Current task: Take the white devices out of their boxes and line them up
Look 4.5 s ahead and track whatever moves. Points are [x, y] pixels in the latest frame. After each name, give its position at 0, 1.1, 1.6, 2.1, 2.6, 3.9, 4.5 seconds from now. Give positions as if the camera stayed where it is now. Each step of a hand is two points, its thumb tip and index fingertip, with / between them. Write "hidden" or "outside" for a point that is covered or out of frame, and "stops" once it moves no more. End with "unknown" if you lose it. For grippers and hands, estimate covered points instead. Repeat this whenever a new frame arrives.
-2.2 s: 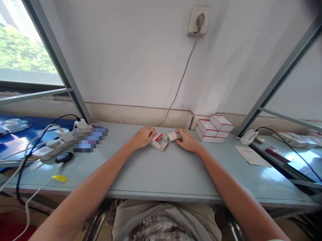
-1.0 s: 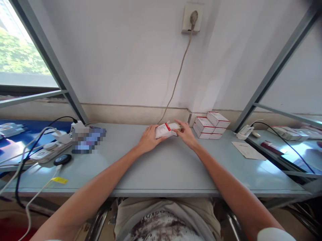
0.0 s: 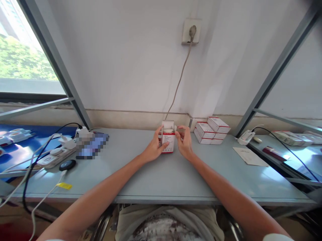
white and red cardboard box: [168, 141] [169, 142] [169, 141] [169, 142] [168, 143] [207, 116] [206, 122]
left hand: [169, 142]/[163, 127] [165, 140]/[166, 134] [165, 141]/[163, 130] [167, 140]/[169, 127] [167, 139]/[168, 134] [157, 134]/[158, 127] [152, 131]/[152, 124]
right hand: [177, 132]/[177, 127] [177, 131]/[176, 134] [174, 131]/[174, 128] [175, 132]/[174, 131] [170, 142]/[170, 135] [206, 123]/[210, 116] [204, 127]/[207, 124]

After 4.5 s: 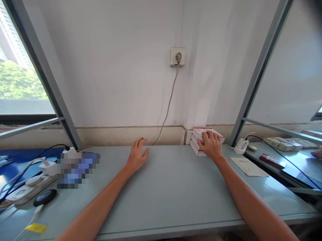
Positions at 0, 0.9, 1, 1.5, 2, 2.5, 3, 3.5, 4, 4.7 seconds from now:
left hand: [147, 147]/[147, 139] [144, 147]/[143, 140] [144, 147]/[143, 140] [142, 146]/[139, 144] [141, 148]/[140, 154] [142, 150]/[140, 156] stops
right hand: [200, 138]/[202, 135] [199, 141]/[201, 134] [199, 141]/[201, 134] [199, 141]/[201, 134] [199, 141]/[202, 134] [200, 141]/[202, 135] [198, 140]/[202, 135] [186, 141]/[185, 139] [179, 151]/[178, 151] [180, 151]/[179, 151]

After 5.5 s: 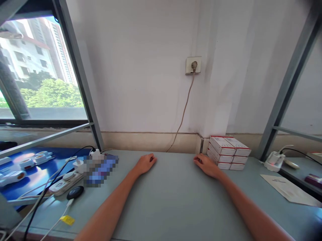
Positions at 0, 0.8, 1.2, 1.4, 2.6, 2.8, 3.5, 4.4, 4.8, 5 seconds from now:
left hand: [155, 158]/[153, 162] [155, 159]/[153, 162] [154, 159]/[151, 162] [153, 159]/[151, 162] [158, 160]/[158, 156] stops
right hand: [195, 160]/[194, 162] [196, 160]/[195, 161] [201, 161]/[195, 158] [203, 159]/[196, 157] [205, 161]/[198, 162] [204, 160]/[197, 162] [200, 159]/[197, 160] stops

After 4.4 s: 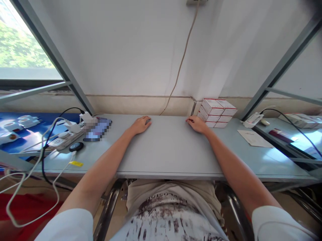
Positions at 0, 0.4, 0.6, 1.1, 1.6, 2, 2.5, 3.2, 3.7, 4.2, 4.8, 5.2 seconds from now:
white and red cardboard box: [213, 106] [213, 106] [213, 106] [213, 106] [213, 106] [211, 106] [211, 106] [185, 106] [162, 115] [165, 120] stops
left hand: [150, 123]/[151, 119] [150, 123]/[151, 120] [150, 123]/[151, 120] [150, 123]/[151, 120] [150, 123]/[151, 120] [150, 123]/[151, 120] [150, 123]/[151, 120] [158, 116]/[160, 118] [162, 114]/[160, 114] [163, 118]/[162, 110] [167, 128]/[164, 112] [168, 128]/[165, 112]
right hand: [189, 121]/[185, 122] [188, 121]/[185, 123] [188, 121]/[185, 123] [188, 121]/[185, 123] [188, 121]/[185, 123] [205, 107]/[203, 102] [207, 110]/[212, 103] [184, 113]/[186, 103] [173, 111]/[171, 107] [172, 114]/[172, 117] [177, 117]/[177, 116] [173, 116]/[175, 123]

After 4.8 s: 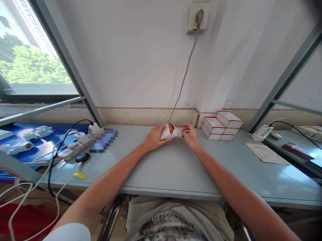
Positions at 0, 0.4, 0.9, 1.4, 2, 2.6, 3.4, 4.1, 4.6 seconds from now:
white and red cardboard box: [168, 132] [169, 132] [167, 131] [168, 134] [168, 136] [169, 133] [166, 132] [162, 131] [161, 132]
left hand: [171, 140]/[168, 123] [171, 140]/[169, 124] [171, 139]/[168, 124] [173, 146]/[171, 126] [172, 144]/[172, 128] [170, 137]/[172, 125] [169, 137]/[168, 124] stops
right hand: [180, 129]/[181, 127] [177, 128]/[178, 134] [174, 131]/[173, 124] [170, 141]/[172, 128] [175, 130]/[175, 131] [174, 137]/[171, 136] [175, 134]/[174, 135] [176, 129]/[175, 130] [173, 132]/[172, 129]

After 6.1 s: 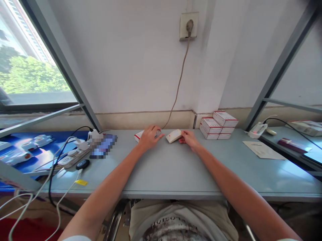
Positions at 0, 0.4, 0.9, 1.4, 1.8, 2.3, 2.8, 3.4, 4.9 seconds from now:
white and red cardboard box: [225, 118] [225, 118] [225, 118] [225, 118] [225, 118] [225, 118] [226, 117] [186, 117] [165, 129]
left hand: [164, 134]/[161, 130] [169, 143]/[170, 136] [166, 141]/[171, 136] [166, 142]/[169, 134] [164, 137]/[167, 132] [151, 133]/[152, 129] [150, 133]/[149, 129] [165, 129]/[166, 131] [159, 123]/[161, 128]
right hand: [181, 132]/[179, 133] [181, 133]/[181, 134] [177, 134]/[177, 135] [174, 138]/[171, 132] [183, 130]/[182, 125] [205, 123]/[214, 114] [222, 123]/[243, 119] [186, 125]/[194, 114] [182, 126]/[181, 124]

